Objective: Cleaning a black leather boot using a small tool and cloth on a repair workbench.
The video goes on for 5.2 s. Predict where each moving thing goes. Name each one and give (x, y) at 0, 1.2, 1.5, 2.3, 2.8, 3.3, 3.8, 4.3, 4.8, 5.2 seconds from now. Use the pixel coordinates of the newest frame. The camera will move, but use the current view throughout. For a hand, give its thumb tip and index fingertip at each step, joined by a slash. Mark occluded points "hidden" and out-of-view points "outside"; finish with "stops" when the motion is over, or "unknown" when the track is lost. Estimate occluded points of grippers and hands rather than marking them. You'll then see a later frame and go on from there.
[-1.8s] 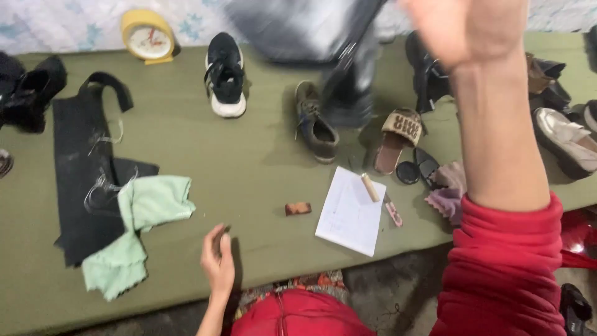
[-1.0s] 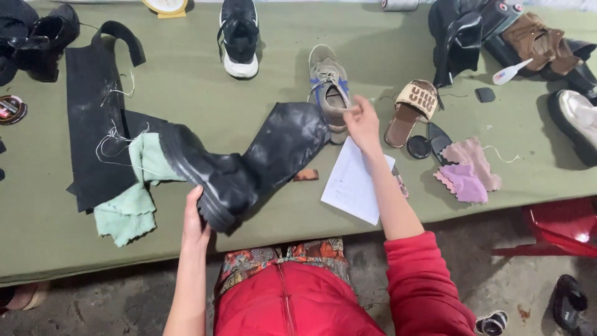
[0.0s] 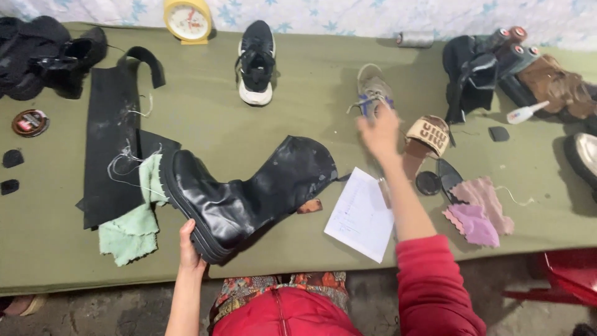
tall black leather boot: (250, 198) (263, 168) (267, 178) (267, 183) (265, 181) (277, 178) (268, 184) stops
small brown polishing sponge: (310, 206) (310, 206) (310, 206) (406, 182) (435, 178) (247, 184) (248, 204) (280, 194) (307, 186) (330, 180)
left hand: (190, 215)/(206, 213) (207, 171)/(222, 173) (218, 179)/(218, 181) (226, 181)/(219, 183) (228, 179)/(222, 182) (224, 187)/(218, 191) stops
right hand: (361, 124)/(383, 106) (338, 145)/(328, 124) (328, 183)/(321, 151) (400, 183)/(404, 179) (430, 183)/(434, 179) (260, 184)/(259, 179) (254, 207)/(251, 203) (294, 191)/(295, 191) (310, 190)/(309, 188) (329, 184)/(328, 181)

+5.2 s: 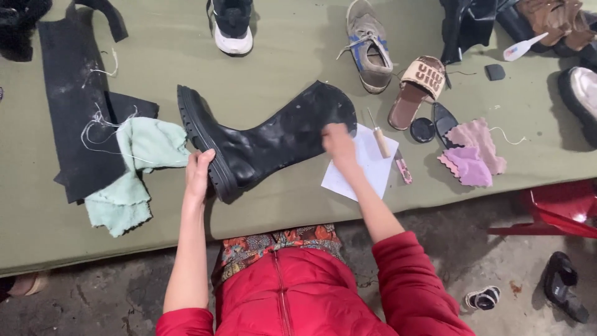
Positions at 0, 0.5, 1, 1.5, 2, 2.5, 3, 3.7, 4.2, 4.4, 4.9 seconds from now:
small brown polishing sponge: (325, 133) (301, 126) (320, 117) (340, 106) (343, 102) (346, 99) (319, 92) (318, 95) (360, 96) (422, 111) (377, 112)
right hand: (324, 137)/(323, 134) (303, 133)/(301, 130) (424, 127)/(427, 123) (347, 108)/(346, 104) (325, 112)/(324, 111) (335, 108)/(335, 105) (313, 100)/(316, 100) (310, 106)/(316, 93) (363, 104)/(359, 99) (415, 118)/(415, 112) (377, 112)/(380, 108)

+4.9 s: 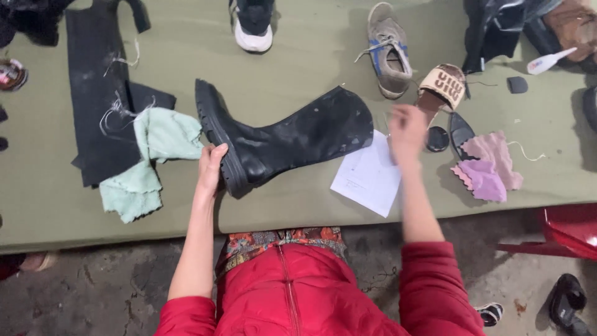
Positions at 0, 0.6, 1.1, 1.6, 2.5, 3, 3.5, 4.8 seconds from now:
small brown polishing sponge: (396, 115) (255, 119) (307, 110) (338, 100) (264, 142) (328, 100) (338, 124) (314, 119)
right hand: (395, 115)/(399, 111) (254, 125)/(250, 120) (308, 117)/(305, 114) (336, 107)/(332, 103) (274, 143)/(271, 139) (334, 105)/(332, 103) (333, 132)/(330, 128) (331, 121)/(328, 117)

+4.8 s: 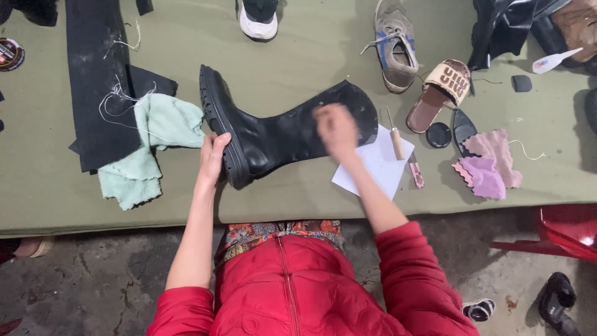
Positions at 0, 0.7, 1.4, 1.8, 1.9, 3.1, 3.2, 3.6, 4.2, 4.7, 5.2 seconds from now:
small brown polishing sponge: (317, 112) (447, 124) (275, 143) (357, 124) (311, 132) (293, 151) (327, 142) (332, 138) (416, 125) (380, 115) (273, 133)
right hand: (334, 114)/(331, 110) (445, 126)/(446, 124) (278, 148)/(278, 145) (356, 130)/(357, 127) (324, 134)/(323, 133) (296, 155)/(298, 153) (326, 149)/(326, 148) (341, 138)/(342, 137) (415, 129)/(412, 126) (387, 118)/(385, 117) (268, 145)/(274, 141)

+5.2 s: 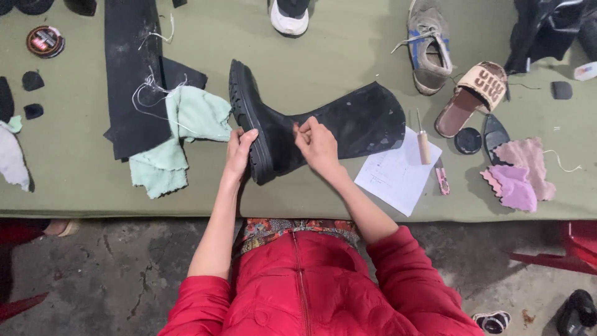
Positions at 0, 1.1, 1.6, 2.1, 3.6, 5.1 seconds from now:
tall black leather boot: (300, 131) (306, 133) (311, 132) (304, 157) (308, 159) (310, 104)
small brown polishing sponge: (298, 129) (284, 111) (264, 103) (279, 89) (326, 108) (453, 113)
left hand: (256, 130)/(249, 132) (259, 129)/(250, 131) (257, 129)/(251, 132) (255, 145)/(268, 133) (255, 155)/(271, 139) (249, 121)/(231, 101)
right hand: (293, 141)/(298, 137) (282, 119)/(287, 115) (267, 107)/(270, 103) (281, 99)/(280, 98) (330, 111)/(324, 95) (445, 119)/(451, 111)

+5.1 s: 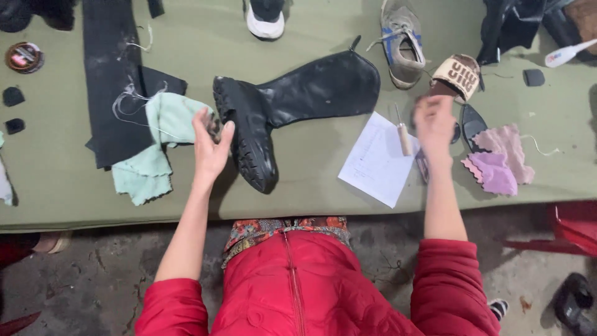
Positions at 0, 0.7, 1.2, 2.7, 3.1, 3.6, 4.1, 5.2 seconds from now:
small brown polishing sponge: (424, 103) (444, 127) (377, 111) (287, 105) (337, 103) (336, 105) (276, 111) (440, 105)
left hand: (225, 124)/(206, 105) (249, 129)/(220, 116) (242, 130)/(222, 117) stops
right hand: (418, 109)/(423, 102) (446, 133)/(450, 128) (389, 120)/(387, 114) (295, 108)/(296, 102) (340, 107)/(339, 104) (339, 110)/(341, 105) (288, 107)/(284, 105) (436, 106)/(436, 103)

